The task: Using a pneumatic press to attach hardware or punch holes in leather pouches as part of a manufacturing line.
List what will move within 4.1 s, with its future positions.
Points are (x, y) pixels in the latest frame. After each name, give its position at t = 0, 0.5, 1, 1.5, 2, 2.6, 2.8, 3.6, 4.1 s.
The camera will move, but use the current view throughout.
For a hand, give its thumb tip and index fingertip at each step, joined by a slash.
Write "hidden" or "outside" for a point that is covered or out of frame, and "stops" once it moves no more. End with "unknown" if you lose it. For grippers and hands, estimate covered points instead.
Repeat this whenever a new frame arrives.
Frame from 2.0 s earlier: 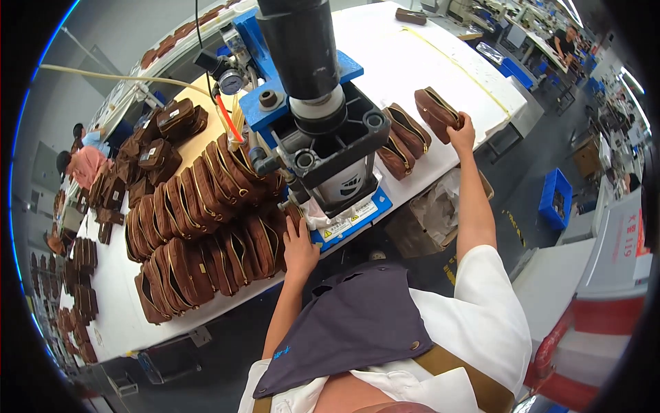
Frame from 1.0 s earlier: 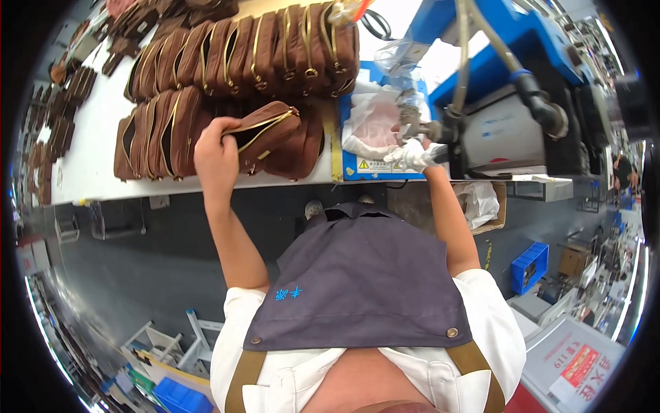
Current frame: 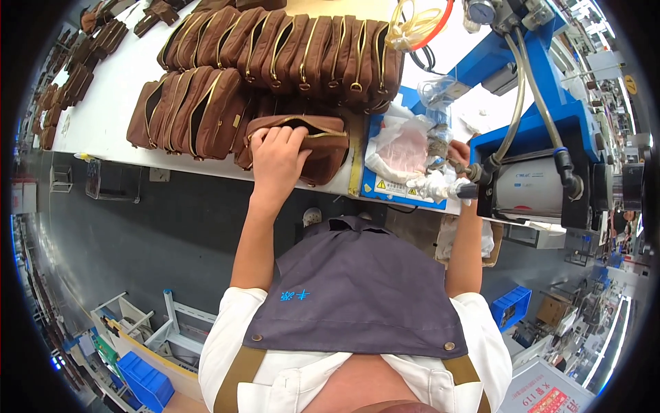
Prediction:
brown zippered pouch: (301, 137) (282, 124) (283, 123) (287, 123) (283, 129) (281, 142) (280, 142) (283, 142) (389, 258)
left hand: (309, 146)/(304, 132) (310, 146)/(295, 124) (297, 125)/(301, 122) (315, 138)/(316, 126) (334, 147)/(328, 134) (325, 165)/(330, 154) (325, 166)/(329, 153) (325, 174)/(328, 166) (403, 251)/(408, 246)
right hand: (447, 136)/(443, 124) (571, 41)/(570, 33) (556, 12)/(547, 4) (554, 13)/(548, 5) (544, 79)/(542, 74) (348, 169)/(345, 165) (335, 164)/(336, 157) (337, 174)/(343, 164) (396, 268)/(405, 206)

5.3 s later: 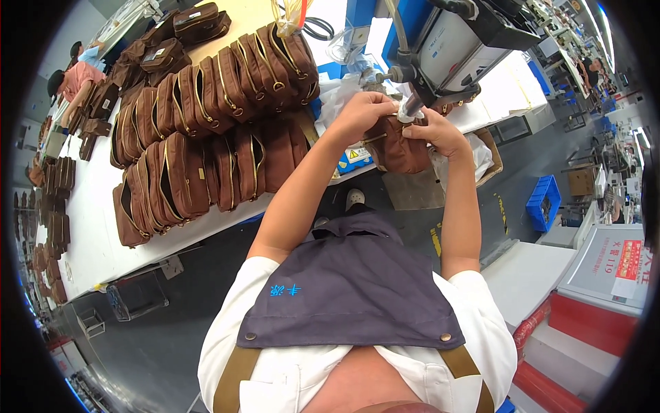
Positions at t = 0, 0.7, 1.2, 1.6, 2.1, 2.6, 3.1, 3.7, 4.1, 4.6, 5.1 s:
brown zippered pouch: (400, 147) (402, 153) (502, 112) (469, 79) hidden hidden hidden hidden hidden hidden hidden
brown zippered pouch: (286, 153) (286, 153) (286, 153) (291, 150) (291, 154) (290, 153) (295, 156) (253, 169) (255, 167) (260, 165) (258, 160)
left hand: (395, 106)/(394, 111) (375, 130)/(372, 127) (291, 170)/(282, 157) (295, 179)/(282, 159) (271, 177)/(261, 164) (290, 173)/(276, 168) (292, 180)/(285, 173) (260, 187)/(256, 178) (260, 183)/(257, 173) (263, 185)/(258, 178) (269, 178)/(255, 166)
right hand: (404, 131)/(401, 116) (417, 148)/(426, 117) (509, 110)/(518, 102) (472, 100)/(483, 88) (400, 119)/(398, 112) (340, 137)/(337, 134) (342, 137)/(339, 134) (372, 110)/(369, 101) outside outside outside

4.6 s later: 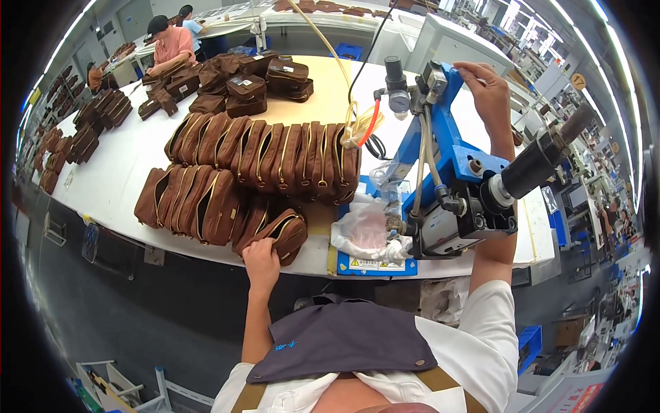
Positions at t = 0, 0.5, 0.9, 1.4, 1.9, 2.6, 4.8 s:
brown zippered pouch: (280, 236) (281, 233) (277, 241) (270, 253) (265, 264) (370, 298) (403, 282)
left hand: (274, 249)/(273, 241) (281, 247)/(276, 232) (300, 234)/(297, 223) (312, 244)/(303, 242) (301, 259)/(296, 254) (365, 292)/(369, 287) (350, 231)/(348, 227)
right hand: (463, 69)/(458, 64) (465, 74)/(459, 63) (467, 146)/(468, 137) (346, 268)/(347, 269) (307, 247)/(306, 244) (369, 305)/(355, 269) (425, 277)/(436, 259)

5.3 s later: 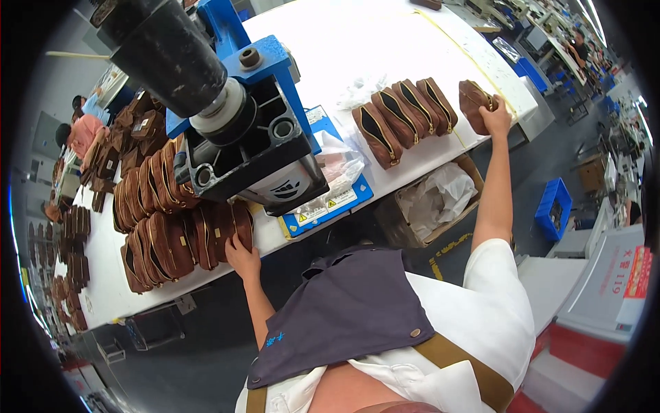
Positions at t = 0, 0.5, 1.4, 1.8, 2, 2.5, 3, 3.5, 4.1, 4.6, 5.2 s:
brown zippered pouch: (476, 106) (447, 95) hidden hidden hidden hidden hidden hidden hidden hidden hidden
brown zippered pouch: (237, 224) (234, 225) (236, 234) (248, 246) (240, 249) (250, 243) (250, 244) (251, 245) (252, 246) (253, 245) (249, 249)
left hand: (252, 249)/(234, 234) (245, 242)/(233, 233) (254, 225)/(246, 218) (252, 232)/(252, 226) (253, 240)/(252, 233) (264, 241)/(260, 238) (266, 241)/(260, 240) (266, 241)/(261, 241) (267, 243)/(262, 242) (270, 243)/(263, 242) (274, 237)/(262, 234)
right hand: (480, 109)/(492, 98) (448, 121)/(451, 110) (294, 195)/(294, 193) (302, 189)/(300, 187) (308, 184)/(302, 180) (359, 35)/(349, 37) outside outside outside outside outside

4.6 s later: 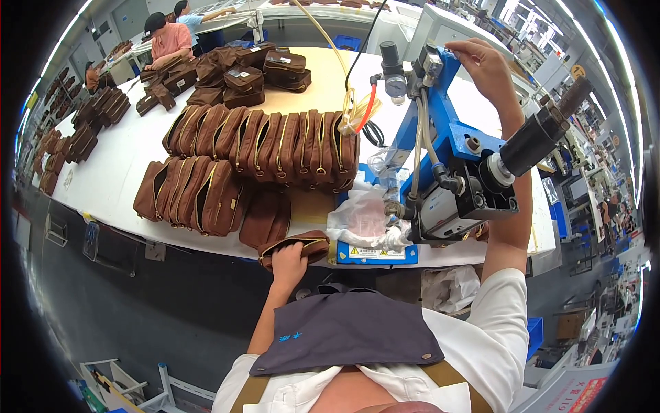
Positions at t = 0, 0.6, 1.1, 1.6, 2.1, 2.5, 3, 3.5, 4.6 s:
brown zippered pouch: (295, 249) (295, 250) (294, 247) (298, 257) (294, 243) (297, 236) (297, 232) stops
left hand: (304, 255)/(299, 251) (315, 253)/(307, 244) (333, 245)/(323, 237) (326, 258)/(325, 243) (306, 254)/(296, 219) (320, 254)/(319, 244) (326, 255)/(323, 252) (324, 261)/(329, 257) (327, 259)/(330, 256)
right hand: (458, 52)/(448, 45) (455, 63)/(449, 45) (445, 228)/(447, 215) (339, 251)/(336, 248) (337, 260)/(332, 258) (332, 266)/(331, 262) (330, 265)/(333, 263) (333, 266)/(335, 262) (333, 258)/(338, 254)

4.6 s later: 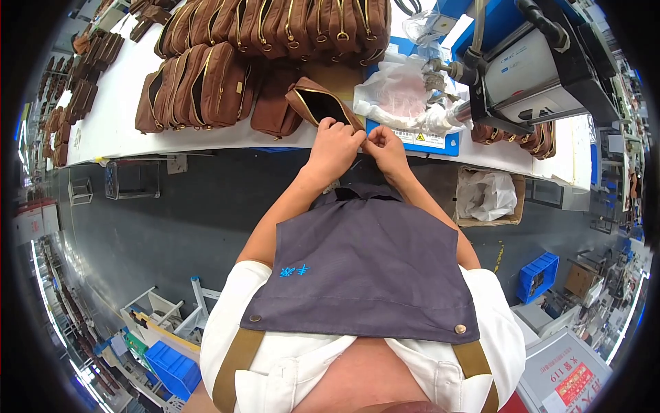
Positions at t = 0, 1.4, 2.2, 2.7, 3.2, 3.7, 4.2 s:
brown zippered pouch: (323, 107) (438, 148) (441, 152) (522, 203) (559, 149) stops
brown zippered pouch: (275, 102) (275, 102) (275, 102) (275, 102) (275, 102) (283, 96) (293, 115)
left hand: (354, 141)/(357, 138) (452, 113)/(445, 116) (447, 109)/(441, 113) (311, 99)/(303, 85) (291, 125)/(282, 106) (279, 117)/(278, 103) (263, 120)/(262, 111)
right hand: (361, 141)/(367, 137) (450, 140)/(453, 129) (435, 136)/(446, 118) (530, 196)/(538, 183) (552, 161)/(564, 159) (526, 149)/(530, 143) (401, 112)/(401, 106)

